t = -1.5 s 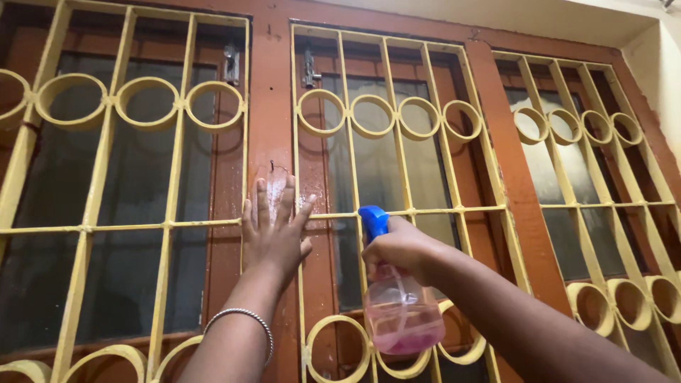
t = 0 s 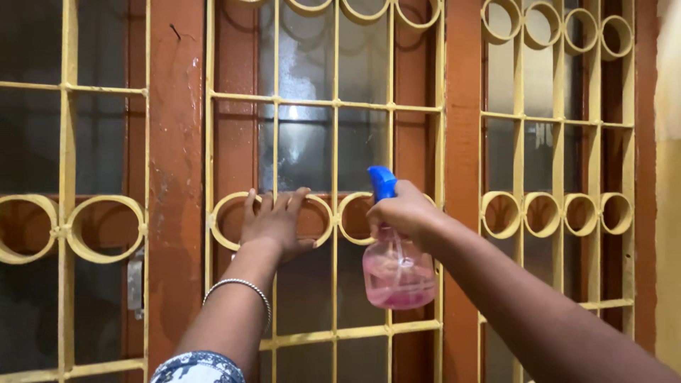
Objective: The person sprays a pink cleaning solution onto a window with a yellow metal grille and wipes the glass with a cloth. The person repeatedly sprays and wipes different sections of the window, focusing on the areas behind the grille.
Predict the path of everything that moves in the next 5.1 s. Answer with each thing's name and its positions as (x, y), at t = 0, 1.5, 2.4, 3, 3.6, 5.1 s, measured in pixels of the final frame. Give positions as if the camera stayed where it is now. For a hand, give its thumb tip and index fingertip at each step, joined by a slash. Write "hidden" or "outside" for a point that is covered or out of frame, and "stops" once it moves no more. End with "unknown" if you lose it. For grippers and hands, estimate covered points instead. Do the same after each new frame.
pink spray bottle with blue nozzle: (396, 245) (412, 304) (310, 359) (352, 358) (368, 366) outside
left hand: (312, 246)/(303, 184) (310, 266)/(298, 188) (266, 306)/(254, 226) (271, 308)/(256, 228) (272, 305)/(258, 230) (269, 313)/(251, 233)
right hand: (378, 228)/(377, 212) (386, 279)/(383, 259) (282, 331)/(281, 317) (327, 328)/(331, 312) (348, 338)/(351, 321) (396, 361)/(393, 347)

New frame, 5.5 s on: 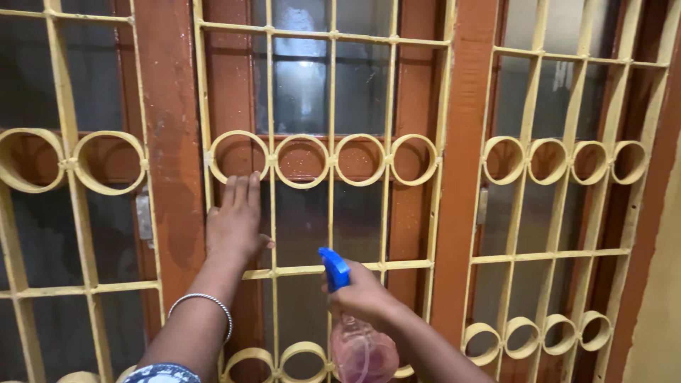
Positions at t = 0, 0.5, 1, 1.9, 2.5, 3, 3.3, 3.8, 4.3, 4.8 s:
pink spray bottle with blue nozzle: (358, 328) (340, 315) (375, 299) (393, 337) (345, 334) (324, 333) (316, 338) (290, 302) (215, 183) (137, 83)
left hand: (271, 247)/(253, 172) (271, 246)/(253, 172) (273, 249)/(253, 171) (272, 246)/(250, 169) (271, 249)/(250, 172) (273, 250)/(252, 173) (272, 249)/(253, 174) (255, 244)/(257, 175) (119, 121)/(119, 66) (33, 39)/outside
right hand: (333, 306)/(326, 282) (316, 293)/(312, 271) (350, 275)/(350, 258) (366, 311)/(364, 301) (315, 306)/(310, 291) (299, 309)/(298, 285) (288, 310)/(290, 291) (267, 272)/(266, 248) (182, 154)/(184, 126) (95, 45)/(82, 19)

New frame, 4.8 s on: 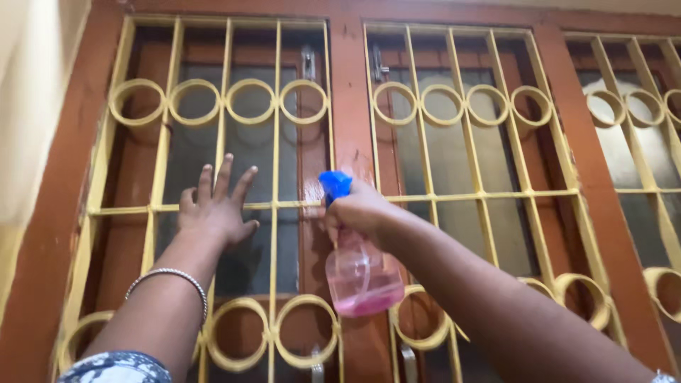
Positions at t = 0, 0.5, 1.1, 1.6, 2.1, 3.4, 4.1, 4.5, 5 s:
pink spray bottle with blue nozzle: (359, 253) (305, 205) (258, 218) (207, 229) (222, 241) (314, 315) (313, 363) (273, 374) (235, 373)
left hand: (254, 223)/(250, 164) (229, 213)/(211, 180) (222, 231)/(209, 203) (207, 239)/(211, 208) (205, 239)/(210, 206) (191, 257)/(196, 202) (233, 295)/(234, 259) (213, 319)/(197, 267) (215, 325)/(204, 271)
right hand: (331, 227)/(322, 210) (282, 188)/(279, 165) (234, 199)/(234, 181) (176, 207)/(177, 181) (191, 219)/(194, 211) (288, 293)/(287, 269) (287, 340)/(285, 318) (247, 347)/(245, 319) (205, 344)/(204, 309)

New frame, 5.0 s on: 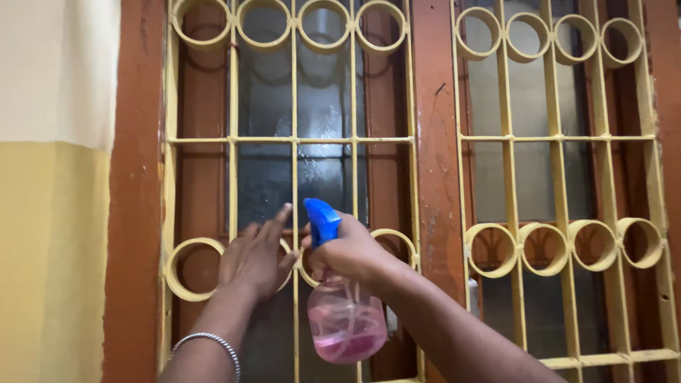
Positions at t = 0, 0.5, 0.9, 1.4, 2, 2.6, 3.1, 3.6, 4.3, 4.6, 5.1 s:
pink spray bottle with blue nozzle: (342, 290) (285, 269) (270, 295) (346, 304) (358, 335) (374, 364) outside outside outside outside outside
left hand: (297, 251)/(281, 202) (222, 244)/(195, 171) (219, 248)/(194, 175) (248, 247)/(216, 195) (315, 299)/(273, 231) (323, 339)/(296, 254) (320, 330)/(297, 253) (334, 376)/(323, 317) outside/(322, 355) outside/(295, 339) outside/(188, 315)
right hand: (312, 265)/(304, 235) (253, 247)/(245, 220) (239, 274)/(226, 251) (313, 285)/(304, 264) (326, 310)/(319, 283) (353, 330)/(350, 304) outside/(341, 354) outside/(356, 376) outside outside outside

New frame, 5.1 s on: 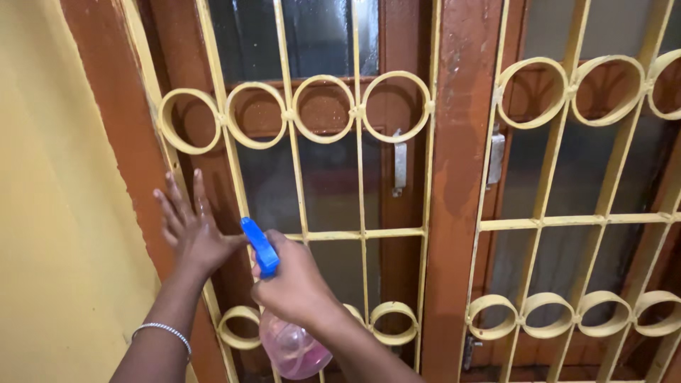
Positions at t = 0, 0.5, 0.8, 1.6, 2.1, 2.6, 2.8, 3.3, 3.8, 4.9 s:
pink spray bottle with blue nozzle: (287, 313) (301, 318) (348, 300) (439, 313) (467, 335) outside outside outside outside outside
left hand: (253, 239)/(196, 171) (256, 242)/(205, 176) (317, 245)/(285, 182) (397, 266)/(349, 212) (446, 261)/(396, 217) (495, 343)/(483, 322) (511, 375)/(511, 360) outside outside outside
right hand: (261, 285)/(258, 261) (278, 285)/(270, 259) (323, 272)/(323, 237) (423, 283)/(426, 251) (459, 296)/(461, 271) (506, 352)/(513, 317) (526, 375)/(531, 329) outside/(591, 376) outside outside

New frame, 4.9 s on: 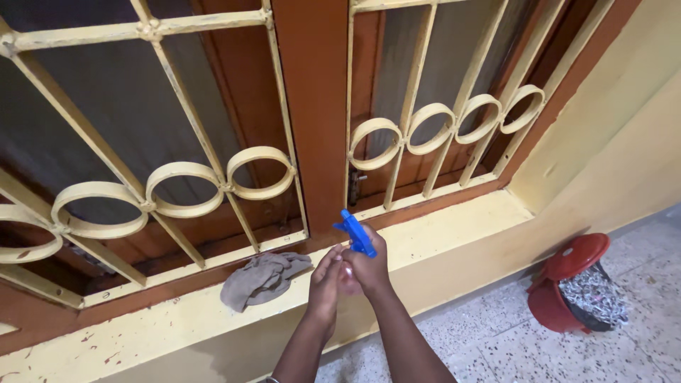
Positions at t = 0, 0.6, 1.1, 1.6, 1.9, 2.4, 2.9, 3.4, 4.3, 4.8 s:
grey-brown cloth: (262, 279) (262, 279) (262, 279) (262, 279) (262, 279) (267, 274) (274, 276) (274, 278) (268, 281) (267, 199)
left hand: (337, 256)/(341, 247) (336, 252)/(341, 243) (334, 252)/(337, 245) (321, 271)/(319, 257) (276, 273)/(274, 263) (251, 286)/(239, 268) (271, 291)/(269, 274) (283, 296)/(280, 278) (274, 308)/(266, 277) (282, 234)/(269, 203)
right hand: (342, 253)/(343, 229) (344, 247)/(346, 232) (344, 247)/(355, 231) (343, 257)/(381, 231) (340, 272)/(376, 268) (285, 277)/(287, 276) (270, 263)/(281, 256) (277, 270)/(277, 262) (270, 284)/(276, 264) (273, 203)/(275, 176)

